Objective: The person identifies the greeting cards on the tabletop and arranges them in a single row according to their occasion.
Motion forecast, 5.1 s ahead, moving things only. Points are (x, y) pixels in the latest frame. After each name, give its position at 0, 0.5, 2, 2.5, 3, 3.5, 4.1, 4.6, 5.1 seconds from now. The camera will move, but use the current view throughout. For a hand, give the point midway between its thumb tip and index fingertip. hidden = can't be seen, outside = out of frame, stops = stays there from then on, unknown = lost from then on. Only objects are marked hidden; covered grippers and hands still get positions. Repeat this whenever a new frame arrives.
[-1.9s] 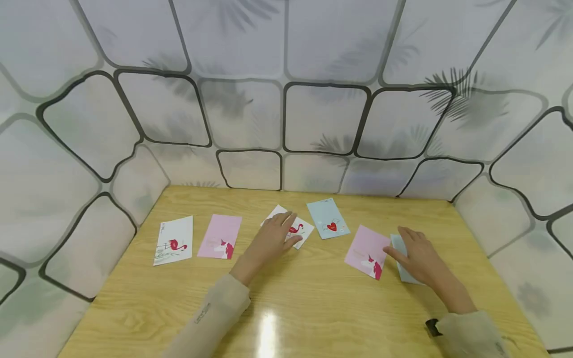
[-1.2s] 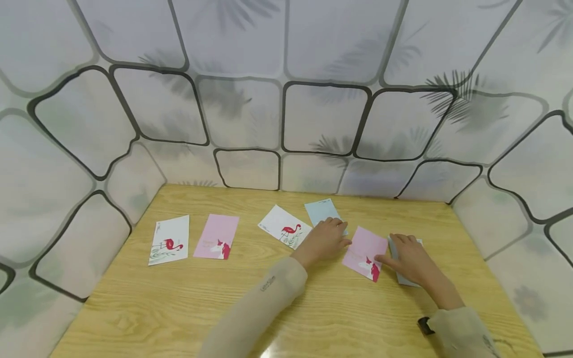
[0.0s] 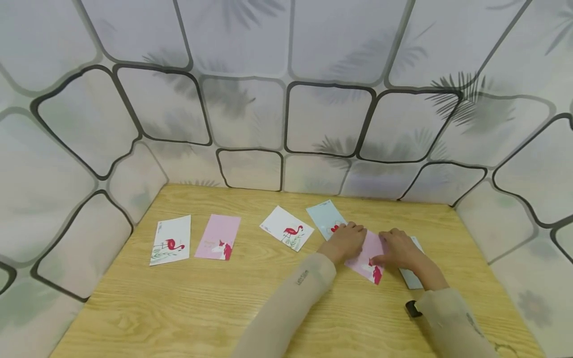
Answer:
pink unicorn card: (367, 257) (368, 256) (340, 261) (318, 267) (300, 279) (268, 291) (240, 299) (223, 308) (207, 312)
left hand: (364, 238) (368, 229) (332, 226) (309, 232) (291, 242) (263, 252) (235, 261) (220, 267) (202, 273)
right hand: (375, 249) (373, 247) (360, 237) (338, 243) (321, 252) (292, 265) (265, 271) (250, 280) (233, 284)

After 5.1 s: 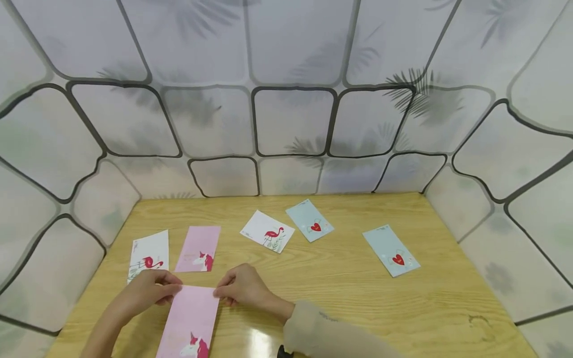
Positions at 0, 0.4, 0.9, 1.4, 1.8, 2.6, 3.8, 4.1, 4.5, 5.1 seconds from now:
left hand: (182, 286) (178, 286) (180, 288) (180, 289) (180, 287) (179, 286) (168, 252) (176, 230) (184, 225) (189, 232)
right hand: (215, 293) (211, 292) (212, 292) (211, 292) (211, 290) (212, 290) (218, 258) (222, 237) (219, 240) (215, 240)

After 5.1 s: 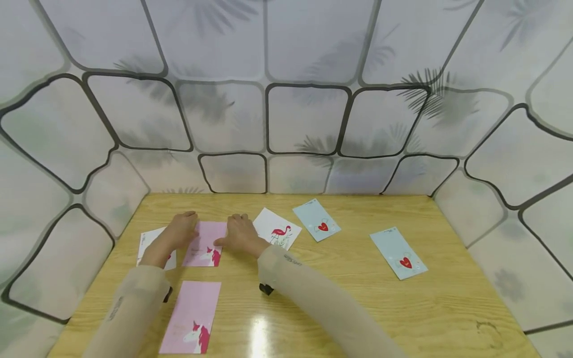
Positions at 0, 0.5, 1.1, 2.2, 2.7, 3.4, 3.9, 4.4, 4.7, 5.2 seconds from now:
pink unicorn card: (206, 244) (205, 244) (204, 243) (213, 231) (221, 240) (235, 260) (243, 282) (245, 299) (246, 305) (247, 312)
left hand: (197, 227) (199, 232) (197, 222) (201, 201) (211, 207) (225, 224) (231, 246) (233, 263) (235, 268) (235, 276)
right hand: (222, 236) (219, 237) (218, 235) (231, 206) (241, 213) (255, 230) (262, 252) (265, 267) (265, 274) (266, 281)

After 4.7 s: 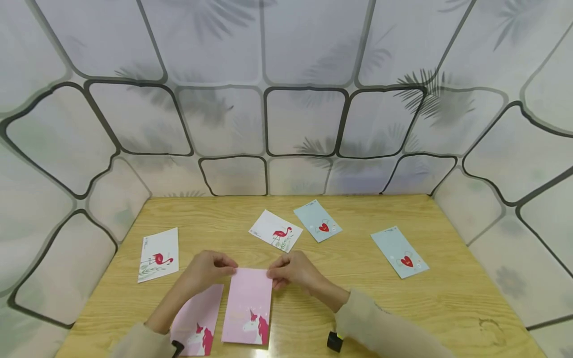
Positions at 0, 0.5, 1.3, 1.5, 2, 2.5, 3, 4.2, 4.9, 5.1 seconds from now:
left hand: (236, 269) (237, 277) (237, 280) (236, 280) (236, 281) (236, 282) (235, 282) (241, 235) (246, 227) (249, 228)
right hand: (267, 274) (267, 282) (266, 286) (266, 285) (265, 285) (265, 284) (266, 284) (275, 228) (272, 209) (271, 209)

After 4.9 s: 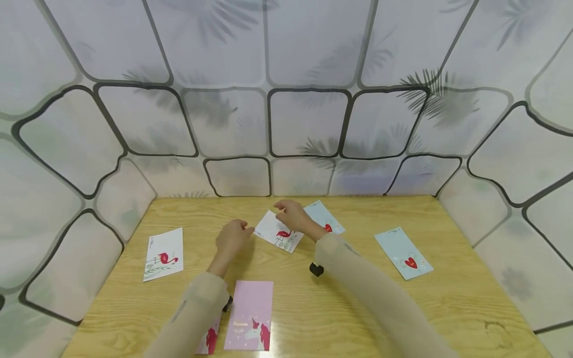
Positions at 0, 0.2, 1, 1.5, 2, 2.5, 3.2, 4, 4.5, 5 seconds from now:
white flamingo card: (278, 232) (278, 232) (279, 232) (278, 233) (279, 234) (278, 234) (279, 234) (291, 239) (300, 250) (305, 263)
left hand: (250, 227) (253, 228) (259, 232) (259, 230) (258, 227) (258, 218) (263, 210) (277, 211) (285, 219) (289, 231)
right hand: (275, 210) (274, 209) (269, 216) (269, 216) (272, 216) (275, 209) (286, 208) (303, 212) (312, 221) (317, 234)

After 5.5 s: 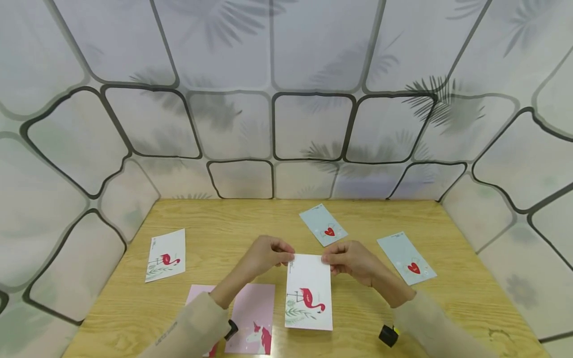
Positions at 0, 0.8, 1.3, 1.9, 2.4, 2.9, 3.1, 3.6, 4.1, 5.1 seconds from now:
white flamingo card: (309, 291) (307, 312) (306, 317) (306, 320) (303, 321) stops
left hand: (293, 255) (292, 276) (293, 282) (292, 286) (290, 287) (289, 288) (290, 288) (289, 288) (282, 277) (192, 229)
right hand: (321, 259) (319, 278) (318, 284) (318, 289) (316, 291) (315, 292) (315, 292) (316, 292) (311, 282) (247, 241)

